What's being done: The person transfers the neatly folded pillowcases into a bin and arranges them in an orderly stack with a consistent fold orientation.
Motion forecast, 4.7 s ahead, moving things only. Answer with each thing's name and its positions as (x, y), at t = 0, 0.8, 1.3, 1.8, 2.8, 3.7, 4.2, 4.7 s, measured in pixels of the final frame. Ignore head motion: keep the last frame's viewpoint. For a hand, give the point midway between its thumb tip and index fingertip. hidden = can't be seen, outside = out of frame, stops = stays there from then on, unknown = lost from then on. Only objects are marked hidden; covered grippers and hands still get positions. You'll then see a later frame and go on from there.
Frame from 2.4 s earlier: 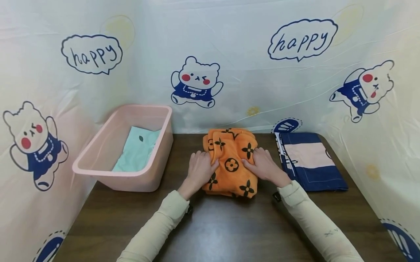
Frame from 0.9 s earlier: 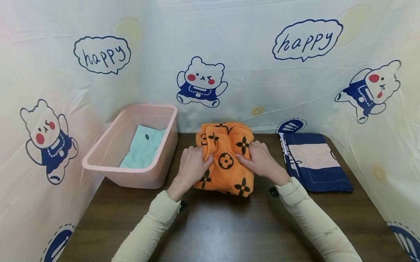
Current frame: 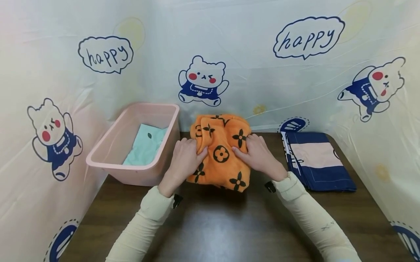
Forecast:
orange patterned pillowcase: (220, 153) (215, 148) (211, 144) (205, 139) (195, 131) (185, 125) (180, 121) (176, 116)
left hand: (194, 152) (190, 144) (187, 139) (179, 135) (166, 127) (156, 121) (150, 116) (145, 111)
right hand: (231, 150) (225, 142) (222, 139) (217, 136) (209, 127) (201, 123) (197, 120) (193, 115)

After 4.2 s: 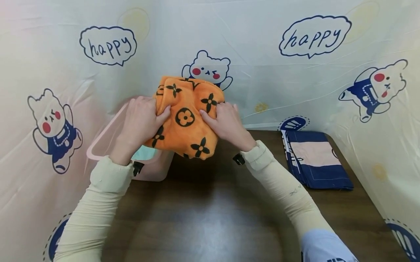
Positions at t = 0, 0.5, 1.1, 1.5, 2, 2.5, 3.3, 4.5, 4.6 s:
orange patterned pillowcase: (185, 116) (181, 111) (175, 107) (170, 102) (162, 100) (153, 99) (139, 98) (133, 107) (133, 108)
left hand: (155, 111) (149, 105) (142, 99) (138, 96) (130, 95) (119, 95) (104, 94) (101, 103) (102, 104)
right hand: (202, 116) (198, 110) (192, 105) (187, 101) (179, 98) (169, 96) (154, 94) (149, 108) (149, 110)

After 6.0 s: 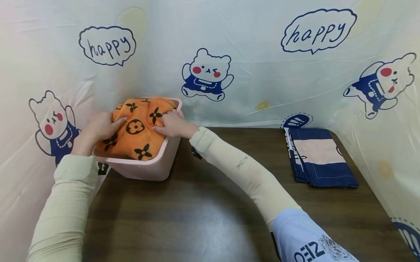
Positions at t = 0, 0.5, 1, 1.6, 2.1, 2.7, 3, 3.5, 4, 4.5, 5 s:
orange patterned pillowcase: (136, 129) (136, 129) (143, 139) stops
left hand: (114, 121) (115, 122) (116, 116) (145, 121) (201, 139) (233, 156) (244, 159) (263, 162) (274, 166) (282, 165) (287, 157)
right hand: (153, 128) (152, 128) (150, 122) (176, 124) (214, 134) (255, 141) (275, 146) (305, 151) (323, 152) (332, 152) (332, 158)

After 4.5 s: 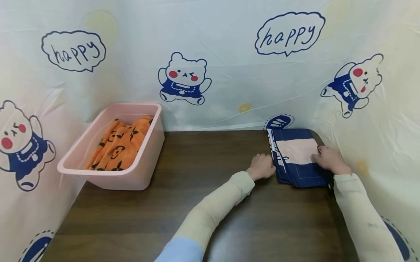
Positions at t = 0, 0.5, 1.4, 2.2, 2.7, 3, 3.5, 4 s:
navy and pink pillowcase: (299, 156) (299, 156) (295, 161) (294, 164) (292, 164) (288, 163) (281, 163) (274, 164)
left hand: (264, 167) (270, 159) (268, 160) (267, 164) (263, 162) (261, 161) (253, 159) (247, 159)
right hand: (312, 151) (313, 157) (308, 161) (303, 161) (303, 162) (302, 162) (296, 164) (289, 163)

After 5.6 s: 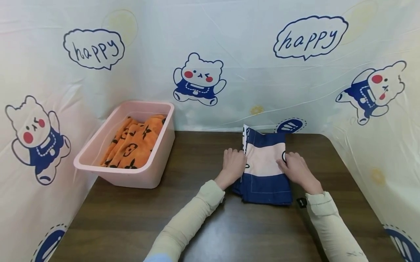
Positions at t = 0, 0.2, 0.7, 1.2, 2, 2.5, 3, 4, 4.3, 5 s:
navy and pink pillowcase: (264, 164) (261, 165) (257, 165) (250, 166) (238, 166) (234, 166) (229, 166) (220, 162) (219, 160) (213, 151)
right hand: (277, 165) (275, 165) (271, 165) (263, 166) (250, 166) (247, 167) (242, 167) (235, 162) (235, 161) (229, 151)

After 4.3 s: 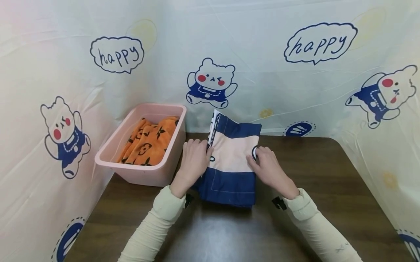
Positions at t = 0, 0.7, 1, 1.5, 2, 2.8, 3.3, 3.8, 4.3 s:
navy and pink pillowcase: (230, 159) (225, 151) (224, 148) (225, 145) (223, 141) (218, 137) (211, 134) (205, 131) (198, 127)
left hand: (204, 150) (198, 140) (196, 139) (198, 134) (196, 131) (191, 129) (183, 126) (176, 121) (169, 119)
right hand: (246, 161) (240, 151) (238, 149) (239, 145) (236, 140) (232, 135) (225, 133) (220, 129) (214, 127)

